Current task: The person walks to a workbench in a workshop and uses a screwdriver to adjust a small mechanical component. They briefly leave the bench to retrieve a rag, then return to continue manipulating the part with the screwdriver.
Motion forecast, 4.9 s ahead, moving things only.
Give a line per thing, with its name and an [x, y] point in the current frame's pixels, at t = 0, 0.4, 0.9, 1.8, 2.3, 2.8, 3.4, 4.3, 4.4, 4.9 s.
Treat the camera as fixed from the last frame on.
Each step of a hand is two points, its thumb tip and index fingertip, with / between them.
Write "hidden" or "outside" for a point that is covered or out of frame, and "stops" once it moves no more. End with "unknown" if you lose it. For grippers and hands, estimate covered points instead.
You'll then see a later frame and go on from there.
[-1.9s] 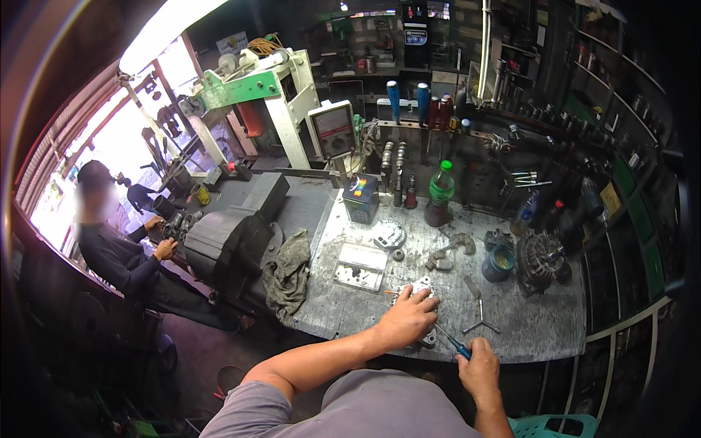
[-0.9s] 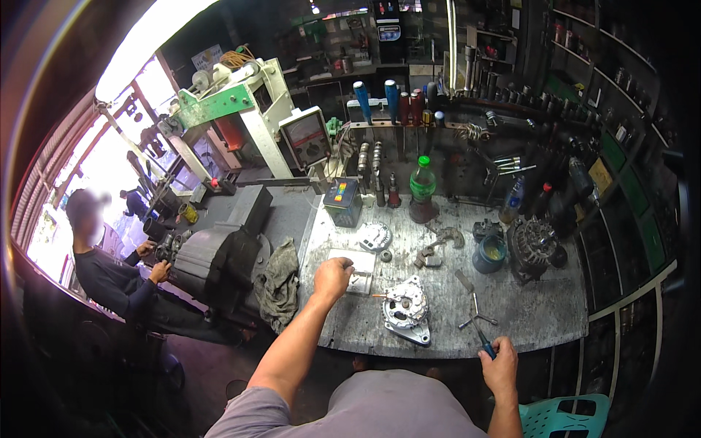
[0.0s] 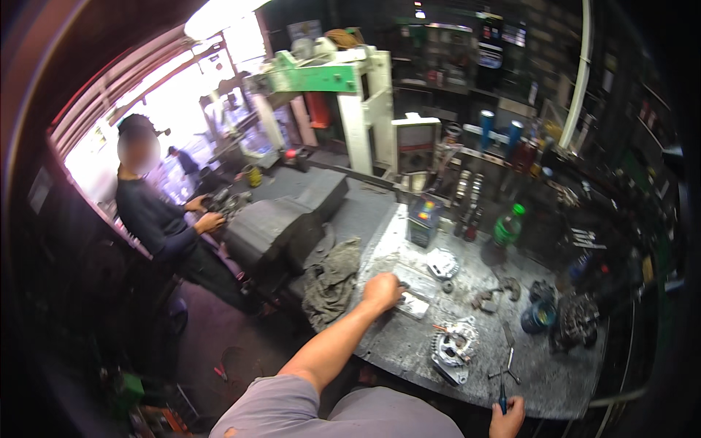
blue-handled screwdriver: [503, 396] [502, 395] [496, 394] [495, 406] [495, 403] [469, 398] [478, 393] [471, 394] stops
left hand: [401, 289]/[394, 288] [393, 284]/[389, 277] [373, 291]/[372, 286] [387, 291]/[387, 285] [388, 288]/[385, 284] [446, 352]/[447, 349] [459, 358]/[463, 354] [456, 368]/[459, 366] [453, 373]/[455, 371] [446, 364]/[455, 328]
right hand: [493, 404]/[506, 402] [495, 403]/[508, 399] [488, 404]/[502, 399] [487, 414]/[501, 411] [487, 411]/[501, 408] [468, 407]/[477, 397] [475, 403]/[486, 393] [468, 404]/[477, 395] stops

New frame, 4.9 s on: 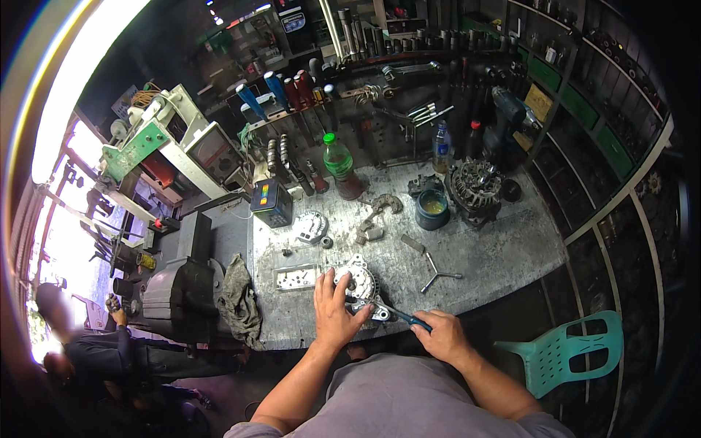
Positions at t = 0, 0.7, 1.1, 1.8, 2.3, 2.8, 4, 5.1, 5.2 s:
left hand: [368, 308]/[347, 274] [370, 306]/[347, 275] [370, 306]/[348, 275] [375, 304]/[352, 275] [375, 304]/[353, 274] [368, 297]/[347, 267] [371, 281]/[353, 263] stops
right hand: [413, 327]/[415, 314] [413, 326]/[415, 314] [414, 326]/[419, 314] [414, 326]/[425, 313] [417, 328]/[427, 318] [415, 324]/[424, 319] [412, 333]/[417, 330] [416, 324]/[418, 313] [416, 325]/[418, 314]

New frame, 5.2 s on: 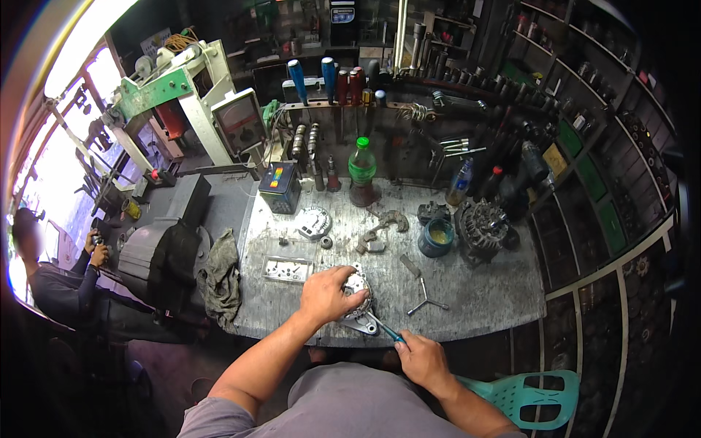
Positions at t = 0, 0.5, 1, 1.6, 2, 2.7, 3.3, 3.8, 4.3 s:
blue-handled screwdriver: [392, 333] [390, 331] [391, 332] [409, 353] [411, 351] [389, 351] [387, 350] [391, 347] [393, 339]
left hand: [365, 292]/[353, 270] [364, 293]/[351, 271] [365, 292]/[351, 272] [323, 267]/[317, 254] [281, 269]/[277, 270] [347, 330]/[346, 322] [347, 328]/[345, 328] [353, 326]/[351, 326] [357, 305]/[359, 305]
right hand: [398, 345]/[402, 334] [398, 337]/[399, 343] [401, 336]/[403, 351] [411, 365]/[407, 364] [408, 366]/[408, 361] [391, 362]/[393, 344] [390, 361]/[389, 343] [394, 361]/[397, 342] [390, 353]/[396, 334]

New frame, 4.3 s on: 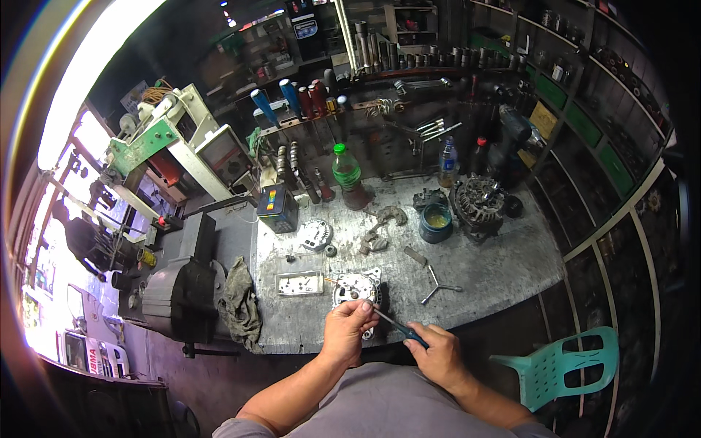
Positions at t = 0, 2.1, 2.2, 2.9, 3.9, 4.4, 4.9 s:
left hand: [365, 303]/[368, 304] [370, 317]/[368, 284] [370, 317]/[368, 284] [371, 314]/[368, 280] [372, 315]/[369, 281] [363, 310]/[369, 284] [365, 315]/[369, 286]

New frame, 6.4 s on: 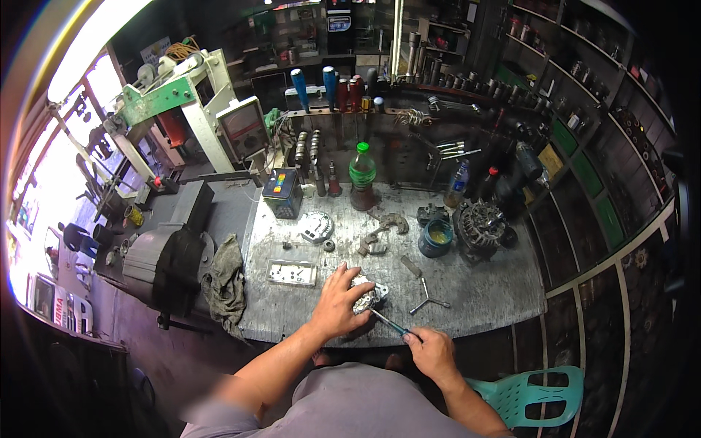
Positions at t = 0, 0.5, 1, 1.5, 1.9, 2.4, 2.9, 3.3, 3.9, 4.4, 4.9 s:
right hand: [406, 338]/[411, 335] [399, 343]/[406, 339] [400, 341]/[407, 339] [395, 347]/[401, 344] [396, 341]/[401, 340] [390, 341]/[394, 346] [396, 342]/[401, 339] [398, 339]/[396, 343] [400, 340]/[406, 333] [399, 336]/[403, 345] [397, 333]/[400, 352]

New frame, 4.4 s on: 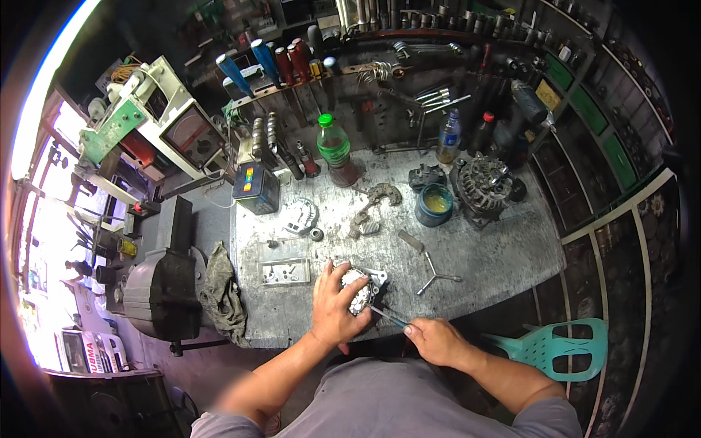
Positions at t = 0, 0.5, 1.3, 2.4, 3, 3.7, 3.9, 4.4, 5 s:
blue-handled screwdriver: [396, 321] [405, 326] [399, 319] [442, 338] [434, 340] [432, 325] [412, 337] [398, 350] [407, 342]
left hand: [365, 309]/[366, 279] [365, 309]/[366, 280] [369, 310]/[368, 281] [264, 277]/[263, 271] [261, 269]/[261, 268] [273, 286]/[265, 277] [313, 308]/[313, 301] [346, 339]/[347, 334] [367, 329]/[370, 323]
right hand: [407, 327]/[414, 333] [405, 322]/[412, 341] [403, 326]/[416, 330] [436, 349]/[446, 347] [430, 353]/[440, 349] [428, 342]/[430, 320] [416, 350]/[413, 326] [412, 360]/[403, 343] [421, 354]/[414, 344]

